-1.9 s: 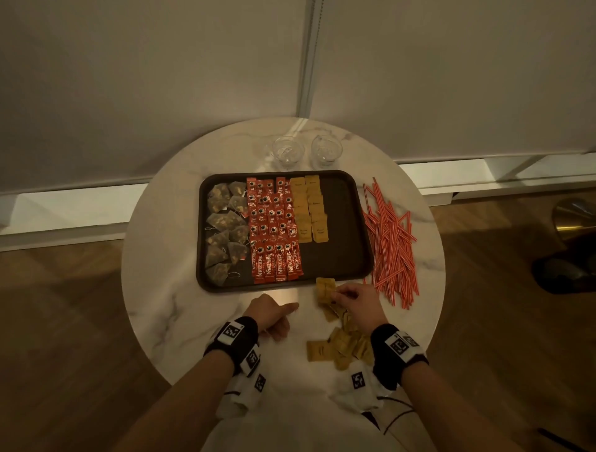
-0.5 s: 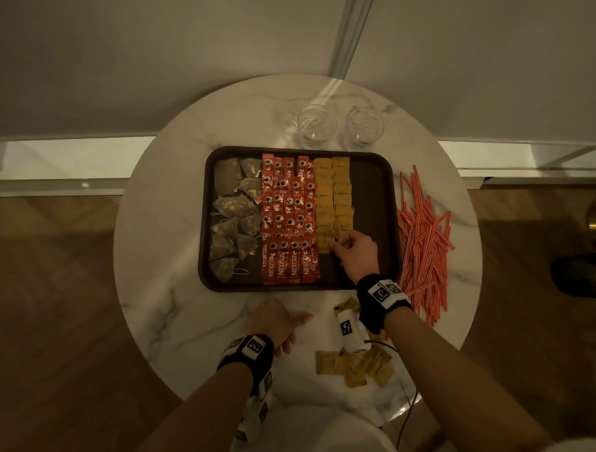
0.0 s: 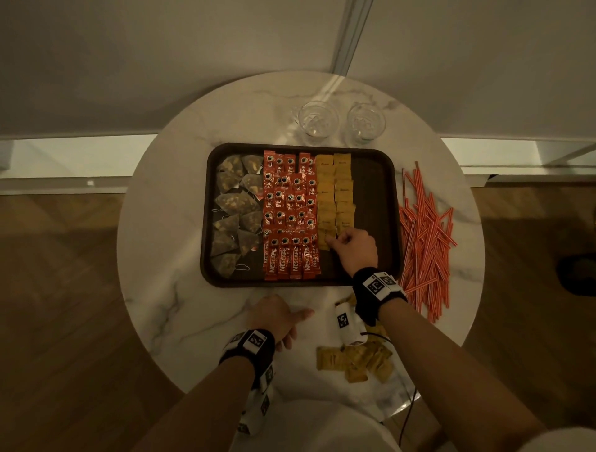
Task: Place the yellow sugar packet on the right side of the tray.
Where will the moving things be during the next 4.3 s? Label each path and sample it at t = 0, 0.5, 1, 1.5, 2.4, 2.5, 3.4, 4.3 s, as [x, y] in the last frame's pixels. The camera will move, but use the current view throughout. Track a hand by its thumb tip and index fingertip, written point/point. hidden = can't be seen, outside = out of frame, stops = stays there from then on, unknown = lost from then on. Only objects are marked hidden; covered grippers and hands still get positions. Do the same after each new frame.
yellow sugar packet: [326, 240] [328, 240] [328, 240] [328, 240] [341, 248] [339, 251] [328, 238] [327, 236]
left hand: [313, 309]/[294, 337] [313, 310]/[293, 337] [320, 329]/[312, 332] [335, 226]/[337, 220] [341, 245]/[343, 243] [348, 247]/[345, 249] [331, 221]/[331, 218] [338, 336]/[333, 326]
right hand: [328, 236]/[338, 248] [366, 270]/[366, 292] [365, 349]/[369, 368] [357, 310]/[358, 326] [366, 257]/[360, 262] [364, 249]/[357, 248] [333, 245]/[336, 253] [380, 287]/[378, 301]

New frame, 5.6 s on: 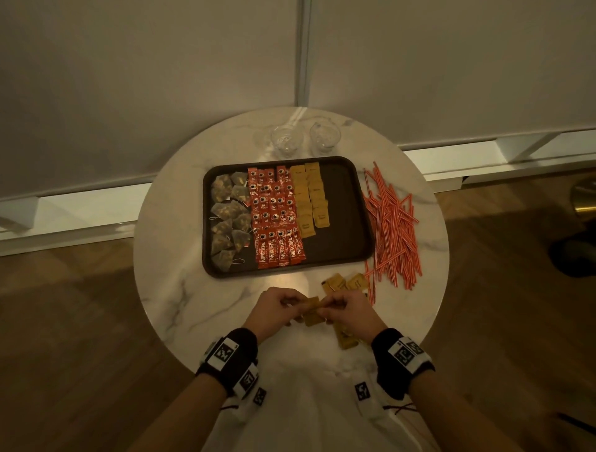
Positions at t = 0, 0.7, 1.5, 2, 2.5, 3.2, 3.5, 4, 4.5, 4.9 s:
yellow sugar packet: [312, 311] [310, 298] [323, 232] [322, 229] stops
yellow sugar packet: [333, 285] [333, 285] [333, 285] [333, 285] [333, 285] [332, 289] [324, 290] [312, 299] [308, 290] [315, 284]
left hand: [308, 306]/[310, 304] [307, 289]/[308, 288] [309, 290]/[295, 314] [308, 289]/[294, 314] [309, 290]/[294, 314] [308, 292]/[296, 315] [312, 284]/[310, 287] [310, 292]/[314, 291] [307, 279]/[312, 276] [298, 275]/[299, 275]
right hand: [319, 312]/[318, 309] [319, 302]/[318, 300] [331, 234]/[331, 235] [327, 228]/[331, 230] [327, 225]/[333, 231] [337, 292]/[342, 288] [323, 294]/[328, 292] [314, 301]/[316, 300] [312, 287]/[310, 285] [318, 290]/[318, 286]

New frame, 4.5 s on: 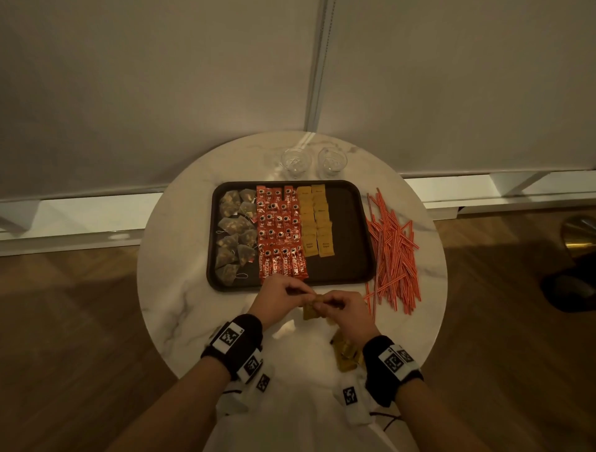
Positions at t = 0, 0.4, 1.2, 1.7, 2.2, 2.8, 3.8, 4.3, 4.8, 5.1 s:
yellow sugar packet: [312, 308] [318, 303] [317, 259] [312, 255] stops
yellow sugar packet: hidden hidden hidden hidden hidden [332, 310] [298, 322] [301, 308] [318, 310] [333, 282]
left hand: [311, 297]/[317, 295] [302, 293]/[302, 293] [290, 300]/[277, 333] [290, 301]/[276, 335] [290, 301]/[275, 335] [290, 301]/[277, 335] [302, 310]/[298, 311] [298, 300]/[301, 290] [308, 294]/[309, 291] [308, 311]/[295, 341]
right hand: [315, 306]/[313, 303] [321, 310]/[320, 306] [319, 261]/[321, 260] [314, 256]/[320, 255] [311, 268]/[309, 255] [329, 314]/[344, 307] [305, 319]/[307, 319] [309, 316]/[309, 311] [323, 307]/[321, 306] [335, 282]/[336, 282]

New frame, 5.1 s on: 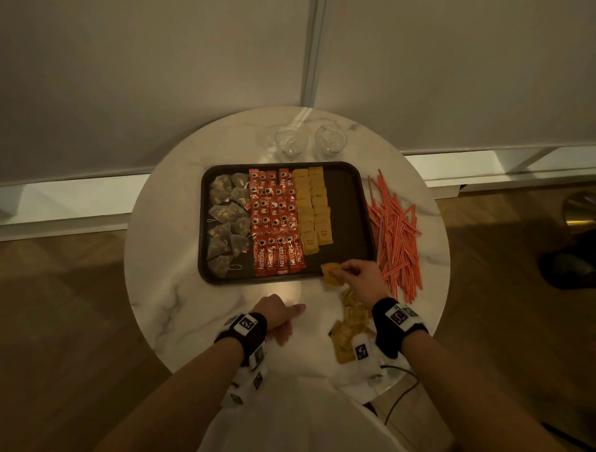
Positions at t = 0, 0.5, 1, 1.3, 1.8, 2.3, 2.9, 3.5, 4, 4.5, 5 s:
yellow sugar packet: [332, 273] [328, 243] stops
yellow sugar packet: hidden hidden hidden hidden hidden [353, 297] [334, 297] [313, 301] [311, 301] [318, 288] [315, 255]
left hand: [306, 303]/[292, 334] [308, 299]/[290, 331] [306, 301]/[290, 329] [306, 302]/[289, 332] [307, 302]/[288, 331] [306, 301]/[288, 332] [325, 307]/[325, 298] [311, 291]/[315, 289] [311, 292]/[313, 290] [294, 298]/[281, 326] [295, 296]/[279, 325]
right hand: [334, 272]/[335, 273] [330, 241]/[332, 239] [325, 237]/[331, 232] [327, 235]/[338, 238] [337, 235]/[342, 242] [358, 308]/[360, 293] [328, 308]/[333, 301] [318, 301]/[317, 297] [313, 308]/[315, 305] [323, 297]/[323, 295] [319, 260]/[322, 259]

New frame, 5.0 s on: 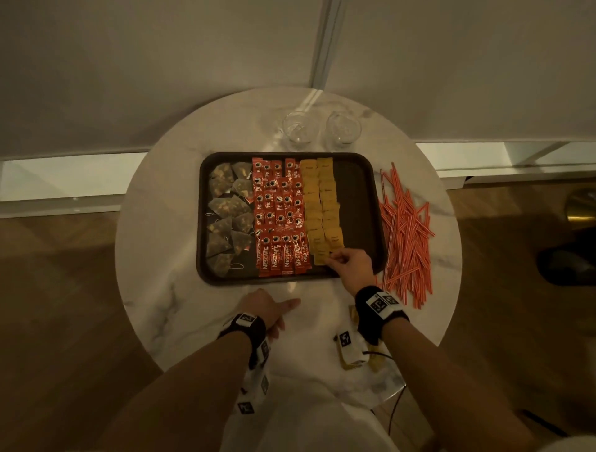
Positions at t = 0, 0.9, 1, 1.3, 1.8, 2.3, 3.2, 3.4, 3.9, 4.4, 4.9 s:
yellow sugar packet: hidden hidden hidden hidden hidden hidden [314, 347] [314, 355] [339, 364] [343, 369] [320, 350]
yellow sugar packet: hidden hidden hidden hidden hidden hidden hidden [289, 328] [291, 336] [301, 358] [287, 344]
left hand: [300, 299]/[283, 329] [299, 299]/[281, 328] [299, 299]/[281, 329] [298, 299]/[282, 326] [298, 304]/[287, 330] [301, 334]/[305, 329] [297, 337]/[300, 346] [306, 356]/[307, 350] [289, 336]/[298, 339] [330, 366]/[329, 369] [307, 349]/[310, 350]
right hand: [326, 260]/[330, 259] [317, 251]/[330, 262] [317, 251]/[330, 263] [351, 251]/[352, 267] [355, 344]/[374, 337] [309, 334]/[313, 333] [313, 354]/[308, 351] [319, 353]/[309, 356] [340, 341]/[338, 347] [346, 339]/[344, 347] [331, 344]/[327, 339]

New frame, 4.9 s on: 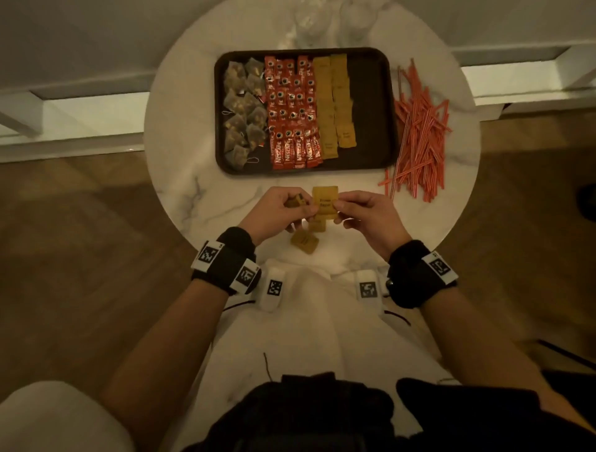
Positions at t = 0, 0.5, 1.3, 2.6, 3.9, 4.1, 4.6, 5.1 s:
yellow sugar packet: [325, 199] [351, 177] [346, 150] stops
yellow sugar packet: [296, 202] [291, 189] [293, 188] [305, 184] [323, 184] [334, 172] [332, 152] [331, 150]
left hand: [315, 207]/[317, 207] [297, 193]/[304, 185] [294, 190]/[302, 187] [308, 192]/[311, 163] [318, 175]/[323, 170] [304, 171]/[303, 179] [300, 191]/[288, 220] [300, 192]/[287, 221]
right hand: [336, 204]/[333, 201] [357, 179]/[357, 175] [348, 147]/[356, 144] [320, 190]/[317, 189] [329, 188]/[329, 183] [340, 174]/[342, 171] [336, 152]/[339, 149] [330, 183]/[329, 164]

